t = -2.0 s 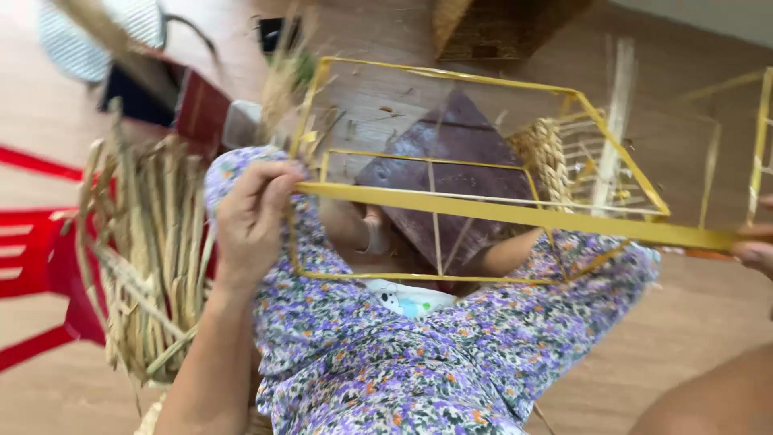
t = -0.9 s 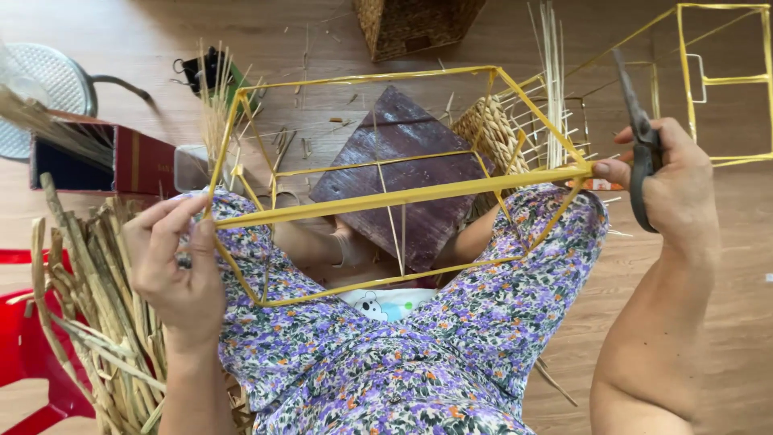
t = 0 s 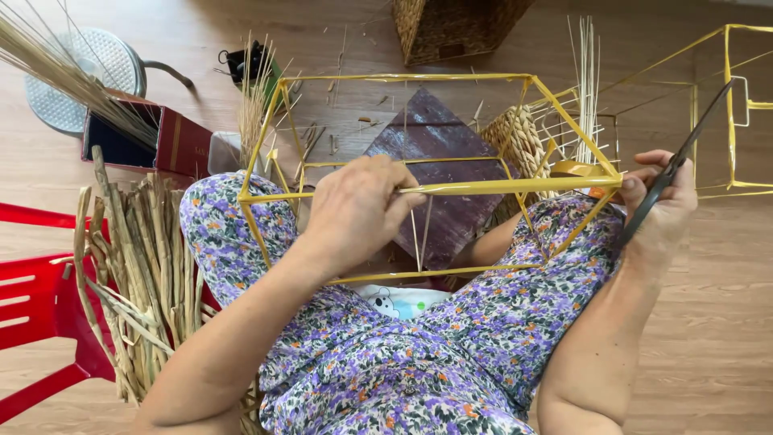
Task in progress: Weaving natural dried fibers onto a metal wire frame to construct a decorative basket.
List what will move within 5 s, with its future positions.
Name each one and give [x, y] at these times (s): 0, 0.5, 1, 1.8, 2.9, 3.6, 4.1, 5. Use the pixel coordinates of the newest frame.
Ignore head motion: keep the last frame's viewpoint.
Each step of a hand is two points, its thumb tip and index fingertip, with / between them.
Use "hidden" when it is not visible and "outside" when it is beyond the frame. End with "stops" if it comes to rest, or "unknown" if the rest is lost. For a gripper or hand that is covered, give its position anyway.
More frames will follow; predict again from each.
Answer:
yellow-taped rectangular wire frame: [425, 179] [417, 172] [411, 167] [397, 167] [400, 168] [426, 174] [428, 167] [477, 147]
roll of yellow tape: [582, 176] [583, 171] [597, 178] [620, 191] [740, 183] [273, 140] [180, 224] [226, 245]
dark metal scissors: [670, 169] [667, 175] [674, 187] [721, 217] [610, 244] [649, 154] [604, 202] [446, 149]
left hand: [418, 194]/[406, 189] [496, 196]/[483, 185] [605, 187]/[578, 179] [589, 192]/[596, 170] [664, 181]/[681, 182] [307, 224]/[284, 188] [224, 279]/[190, 257] [255, 304]/[236, 278]
right hand: [623, 178]/[642, 166] [619, 174]/[647, 160] [624, 182]/[653, 167] [664, 208]/[710, 198] [588, 250]/[591, 226] [606, 164]/[623, 151] [563, 193]/[605, 190] [421, 180]/[424, 140]

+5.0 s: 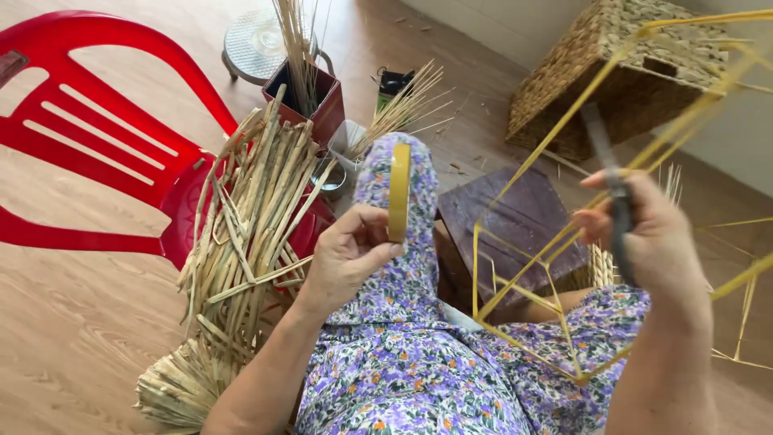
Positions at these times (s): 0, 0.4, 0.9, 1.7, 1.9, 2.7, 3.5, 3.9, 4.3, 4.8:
yellow-taped rectangular wire frame: [628, 205] [607, 192] [617, 193] [594, 204] [604, 209] [553, 212] [573, 213] [570, 204] [572, 203] [503, 217]
roll of yellow tape: [399, 193] [422, 214] [504, 268] [594, 265] [604, 265] [730, 308] [670, 266] [672, 264] [677, 270] [588, 260]
dark metal scissors: [616, 193] [550, 181] [709, 277] [722, 313] [733, 310] outside [698, 284] [684, 295] [697, 312] [647, 257]
left hand: [395, 250]/[392, 222] [411, 268]/[411, 239] [456, 310]/[473, 283] [516, 207]/[547, 176] [520, 211]/[538, 187] [516, 215]/[506, 203] [552, 228]/[542, 218] [610, 259]/[640, 225] [636, 274]/[637, 264] [557, 274]/[558, 262]
right hand: [581, 210]/[595, 181] [523, 199]/[534, 182] [649, 284]/[665, 233] [662, 315]/[651, 280] [670, 312]/[659, 278] [742, 332]/[772, 301] [654, 271]/[693, 267] [647, 273]/[684, 275] [664, 288]/[700, 287] [608, 283]/[609, 233]

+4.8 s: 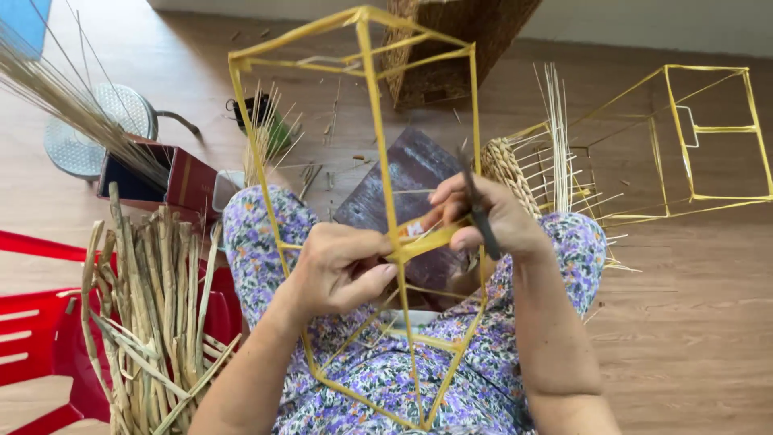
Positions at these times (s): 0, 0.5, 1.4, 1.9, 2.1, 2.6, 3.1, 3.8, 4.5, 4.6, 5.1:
yellow-taped rectangular wire frame: [368, 217] [439, 170] [426, 174] [413, 173] [422, 170] [416, 169] [424, 172] [457, 196] [423, 185] [425, 186] [423, 197]
roll of yellow tape: [432, 233] [402, 190] [574, 208] [535, 190] [525, 185] [516, 184] [528, 192] [500, 185] [453, 210] [481, 220] [559, 202]
dark metal scissors: [476, 205] [422, 180] [616, 196] [554, 182] [549, 188] [527, 193] [543, 201] [568, 195] [528, 171] [554, 183] [610, 187]
left hand: [397, 269]/[396, 256] [351, 187]/[363, 179] [332, 195]/[338, 196] [325, 186]/[314, 174] [341, 189]/[341, 177] [389, 182]/[397, 161] [501, 210]/[505, 200] [435, 174]/[418, 196] [366, 222]/[368, 218] [368, 221]/[368, 221] [362, 229]/[364, 229]
right hand: [455, 247]/[441, 197] [399, 213]/[418, 173] [574, 219]/[593, 181] [523, 200]/[552, 171] [519, 195]/[548, 175] [504, 192]/[534, 177] [521, 205]/[552, 189] [518, 228]/[532, 168] [481, 224]/[487, 160] [513, 233]/[520, 163] [559, 212]/[592, 169]

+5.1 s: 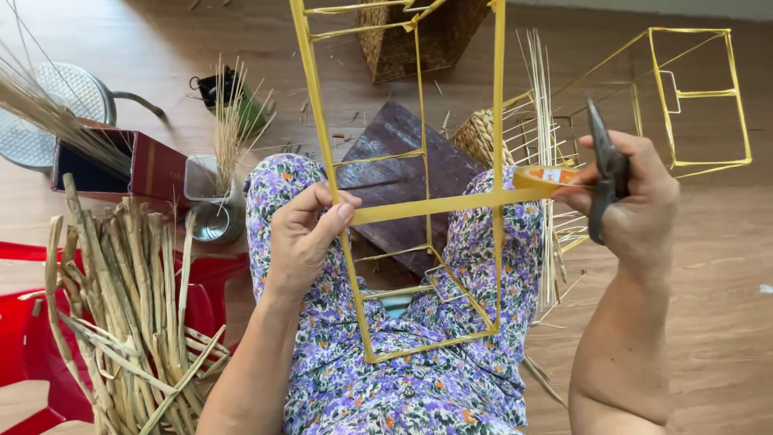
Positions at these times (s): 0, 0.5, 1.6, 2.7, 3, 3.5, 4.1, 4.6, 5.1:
yellow-taped rectangular wire frame: [411, 175] [405, 177] [387, 169] [382, 166] [381, 162] [385, 162] [388, 162] [392, 167] [394, 175]
roll of yellow tape: [553, 181] [487, 170] [454, 191] [474, 169] [485, 160] [513, 140] [523, 122] outside [394, 27]
dark metal scissors: [606, 167] [533, 164] [494, 195] [528, 155] [566, 175] [500, 231] [485, 190] [510, 154] [496, 138]
left hand: [346, 209]/[348, 209] [351, 216]/[346, 199] [434, 163]/[433, 158] [472, 163]/[483, 147] [456, 163]/[471, 148] [478, 155]/[491, 137] [492, 145]/[501, 125] [468, 7]/outside [394, 76]/[391, 49]
right hand: [552, 192]/[589, 147] [491, 180]/[521, 141] [462, 189]/[484, 167] [487, 161]/[511, 140] [513, 171]/[555, 149] [495, 256]/[477, 221] [482, 195]/[456, 192] [484, 136]/[502, 134] [467, 138]/[466, 131]

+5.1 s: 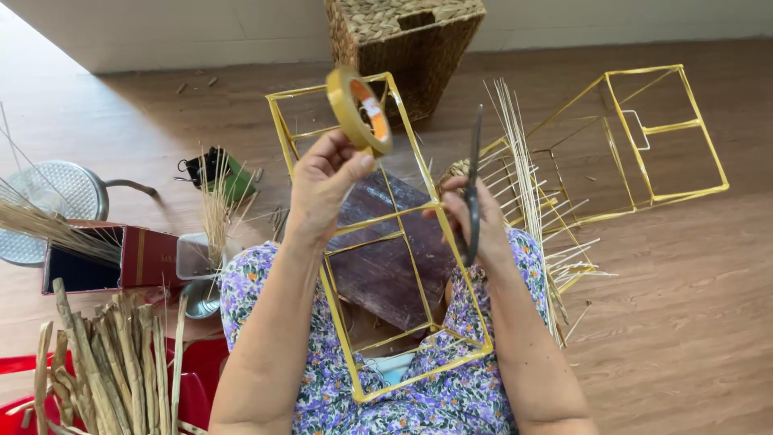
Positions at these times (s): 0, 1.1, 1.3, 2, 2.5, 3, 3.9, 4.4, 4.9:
yellow-taped rectangular wire frame: [380, 236] [386, 230] [381, 230] [360, 215] [364, 202] [360, 202] [358, 202] [360, 202] [357, 210]
roll of yellow tape: [360, 111] [442, 168] [440, 171] [176, 264] [203, 286] [202, 298] [237, 311] hidden hidden
dark metal scissors: [472, 191] [507, 159] [501, 164] [467, 175] [464, 182] [459, 178] [459, 174] [462, 168] [470, 168]
left hand: [366, 154]/[360, 129] [404, 192]/[402, 176] [415, 200]/[410, 185] [176, 280]/[184, 276] [185, 310]/[206, 298] [172, 317]/[190, 298] [225, 300]/[224, 298] [187, 307]/[191, 305] [237, 306]/[234, 308]
right hand: [445, 193]/[443, 186] [474, 174]/[457, 176] [472, 180]/[463, 157] [443, 190]/[453, 157] [445, 176]/[457, 152] [436, 171]/[449, 149] [431, 169]/[448, 146] [434, 168]/[450, 146] [435, 170]/[454, 148]

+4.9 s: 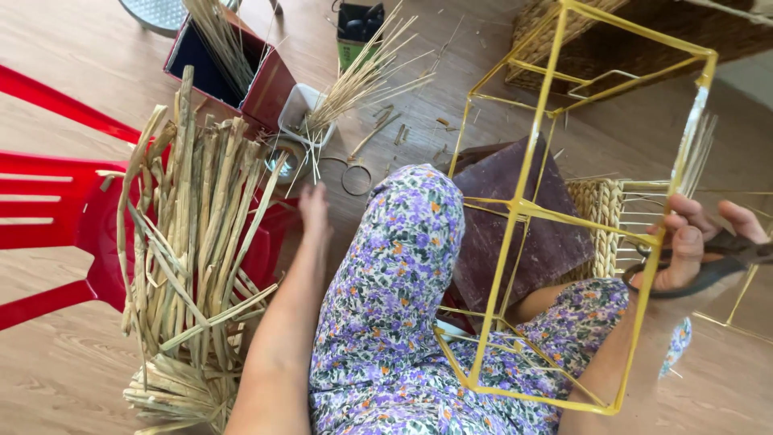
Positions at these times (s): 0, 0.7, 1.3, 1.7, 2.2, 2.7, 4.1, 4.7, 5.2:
yellow-taped rectangular wire frame: [562, 205] [584, 242] [722, 322] [592, 255] [582, 246] [588, 254] [574, 242] [549, 226] [557, 232]
dark metal scissors: [737, 254] [736, 279] outside outside [729, 370] [747, 383] outside [679, 335] [652, 320]
left hand: [318, 183]/[310, 181] [532, 258]/[524, 199] [626, 303]/[739, 293] [534, 343]/[610, 347] [509, 329]/[568, 335] [484, 198]/[488, 157] [469, 206]/[482, 163] [464, 189]/[468, 149] [460, 193]/[462, 145]
right hand: [691, 227]/[728, 217] [676, 260]/[715, 244] outside [769, 382]/outside [708, 347]/[718, 340] [725, 352]/[745, 353] outside [657, 340]/[681, 339] [670, 351]/[689, 348]

